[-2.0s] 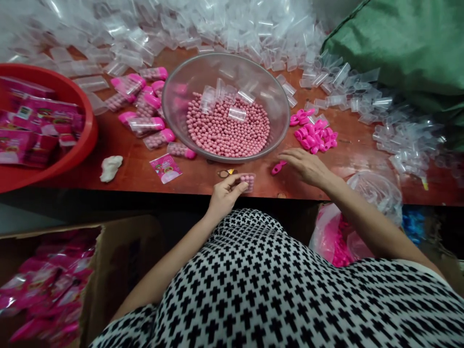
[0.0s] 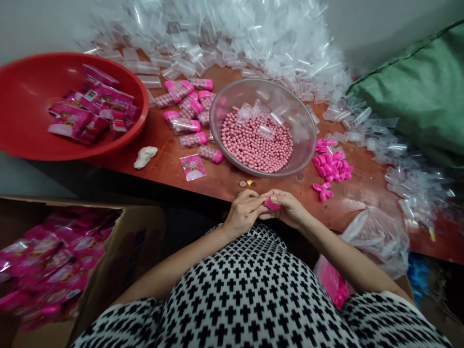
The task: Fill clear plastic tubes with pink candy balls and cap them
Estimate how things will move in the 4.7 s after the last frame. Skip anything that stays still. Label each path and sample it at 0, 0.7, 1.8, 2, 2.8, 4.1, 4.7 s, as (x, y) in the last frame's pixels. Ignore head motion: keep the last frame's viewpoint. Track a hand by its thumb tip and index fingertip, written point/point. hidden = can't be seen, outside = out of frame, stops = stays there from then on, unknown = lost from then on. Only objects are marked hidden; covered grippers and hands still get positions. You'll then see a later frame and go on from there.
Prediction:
clear plastic tube: (264, 205) hidden (167, 102) stops
pink flip cap: (272, 204) hidden (172, 114) stops
clear plastic tube: (266, 131) (259, 131) (254, 135) (259, 135) (263, 131) (273, 192) (273, 192)
pink flip cap: hidden hidden hidden hidden (328, 190) (320, 185) (296, 195)
right hand: (268, 199)/(263, 200) (268, 137)/(259, 141) (253, 146)/(257, 141) (259, 150)/(259, 139) (287, 143)/(286, 132) (321, 181)/(322, 176) (293, 190)/(289, 187)

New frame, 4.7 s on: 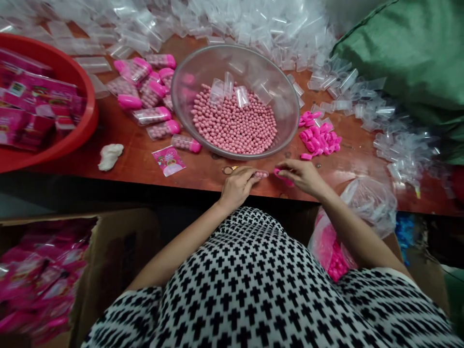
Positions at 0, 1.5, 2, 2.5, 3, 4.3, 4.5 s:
clear plastic tube: (260, 175) (259, 182) (260, 182) (267, 190) (257, 191) (160, 62) (160, 62)
pink flip cap: (282, 175) (262, 180) (262, 179) (273, 186) (263, 187) (166, 54) (166, 54)
clear plastic tube: (242, 97) (242, 97) (242, 97) (242, 97) (242, 97) (215, 118) (226, 107)
left hand: (259, 177)/(265, 173) (257, 181)/(261, 181) (256, 181)/(262, 181) (262, 190)/(270, 186) (247, 188)/(256, 181) (205, 130)/(198, 107) (226, 120)/(227, 109)
right hand: (281, 170)/(277, 169) (266, 181)/(267, 183) (261, 183)/(262, 184) (274, 192)/(265, 179) (259, 186)/(244, 180) (219, 131)/(221, 123) (228, 127)/(233, 114)

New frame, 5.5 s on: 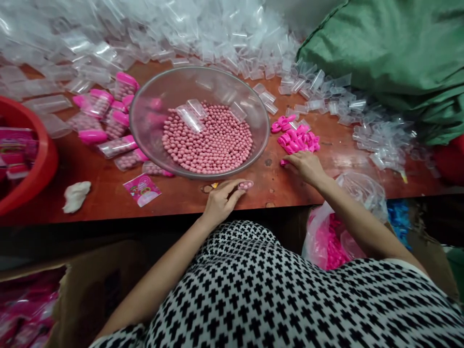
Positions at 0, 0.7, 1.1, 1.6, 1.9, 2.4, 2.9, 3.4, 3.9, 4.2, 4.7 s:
clear plastic tube: (244, 186) (245, 183) (249, 184) (247, 186) (249, 189) (249, 193) (249, 197) (248, 205) (90, 101) (84, 108) (75, 120)
pink flip cap: (284, 162) (278, 174) (276, 175) (254, 183) (253, 185) (256, 188) (259, 192) (252, 203) (84, 87) (86, 116) (86, 116)
clear plastic tube: (238, 112) (238, 112) (238, 112) (238, 112) (238, 112) (238, 112) (238, 112) (228, 110) (218, 108) (201, 106) (194, 150)
left hand: (245, 190)/(249, 183) (242, 186)/(248, 181) (244, 188)/(249, 184) (243, 188)/(249, 182) (243, 189)/(250, 189) (241, 191)/(250, 190) (244, 200)/(252, 194) (240, 211)/(249, 205) (70, 107)/(45, 84) (140, 112)/(147, 102) (150, 143)/(158, 129)
right hand: (286, 164)/(283, 161) (278, 175)/(280, 172) (270, 177)/(274, 176) (246, 188)/(252, 187) (249, 190)/(254, 191) (247, 189)/(249, 193) (258, 203)/(254, 190) (237, 212)/(239, 211) (207, 113)/(211, 113) (197, 113)/(203, 108) (198, 152)/(202, 156)

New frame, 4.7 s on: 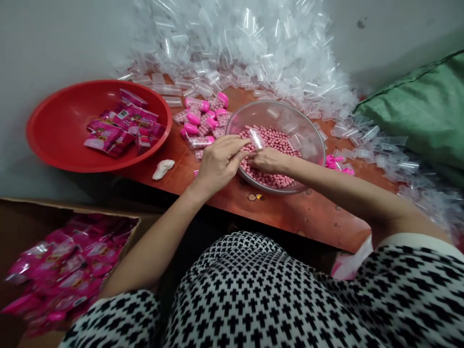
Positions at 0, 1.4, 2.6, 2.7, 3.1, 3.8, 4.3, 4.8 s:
clear plastic tube: (249, 160) (265, 160) (274, 160) (278, 162) (272, 160) (282, 174) (287, 205) (283, 207)
pink flip cap: hidden hidden hidden hidden hidden (353, 192) (350, 196) (291, 205)
left hand: (247, 152)/(254, 144) (262, 163)/(263, 145) (279, 166)/(281, 160) (278, 167)/(282, 160) (277, 165)/(280, 159) (299, 181)/(299, 169) (293, 210)/(296, 204) (289, 211)/(294, 206)
right hand: (256, 164)/(255, 168) (267, 175)/(270, 168) (283, 168)/(281, 171) (287, 152)/(283, 151) (292, 150)/(286, 148) (353, 196)/(346, 191) (352, 199)/(354, 197) (293, 211)/(292, 207)

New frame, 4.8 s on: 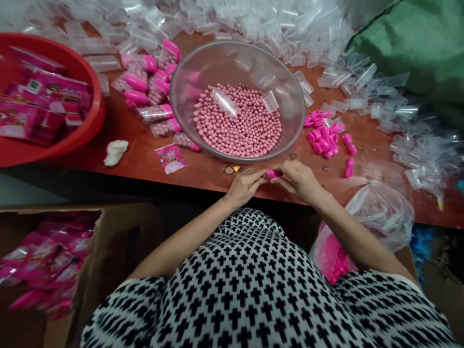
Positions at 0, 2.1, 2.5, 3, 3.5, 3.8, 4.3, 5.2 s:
clear plastic tube: (264, 177) (154, 76) (134, 62) stops
pink flip cap: (273, 174) (166, 69) (150, 63) stops
clear plastic tube: (270, 102) (265, 100) (245, 114) (212, 117) (230, 114) (223, 132) (230, 108) (243, 111)
left hand: (268, 180)/(273, 173) (134, 75)/(124, 50) (188, 131)/(184, 108) (192, 124)/(189, 101) (220, 119)/(223, 105) (203, 112)/(208, 99) (230, 121)/(238, 108) (246, 120)/(242, 110)
right hand: (271, 179)/(271, 175) (264, 103)/(271, 100) (248, 116)/(249, 117) (213, 128)/(221, 119) (237, 121)/(242, 121) (234, 137)/(235, 142) (231, 126)/(238, 116) (253, 135)/(252, 128)

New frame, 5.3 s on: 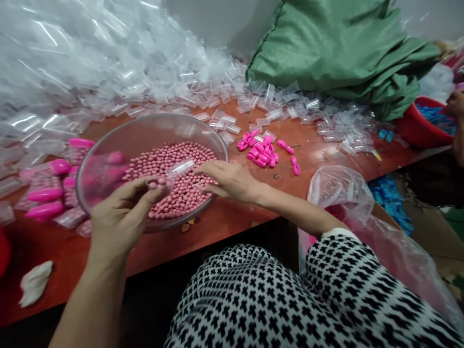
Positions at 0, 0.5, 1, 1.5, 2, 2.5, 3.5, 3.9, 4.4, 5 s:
clear plastic tube: (160, 184) (176, 202) (225, 216) (233, 212) (231, 214) (231, 213) (222, 219) (216, 226) (221, 227) (214, 246)
pink flip cap: (295, 165) (295, 165) (292, 172) (285, 177) (278, 181) (269, 187) (176, 267) (144, 284) (157, 276) outside
left hand: (168, 186)/(161, 177) (190, 204)/(181, 190) (229, 219)/(229, 205) (235, 217)/(238, 206) (232, 218)/(235, 205) (232, 217)/(235, 207) (222, 222)/(228, 211) (217, 226)/(224, 215) (221, 227)/(230, 222) (213, 244)/(223, 232)
right hand: (203, 184)/(197, 176) (305, 169)/(292, 168) (306, 171)/(297, 169) (269, 190)/(264, 184) (229, 207)/(229, 199) (281, 180)/(278, 179) (233, 214)/(228, 201) (224, 225)/(216, 221) (228, 226)/(219, 227) (219, 242)/(211, 245)

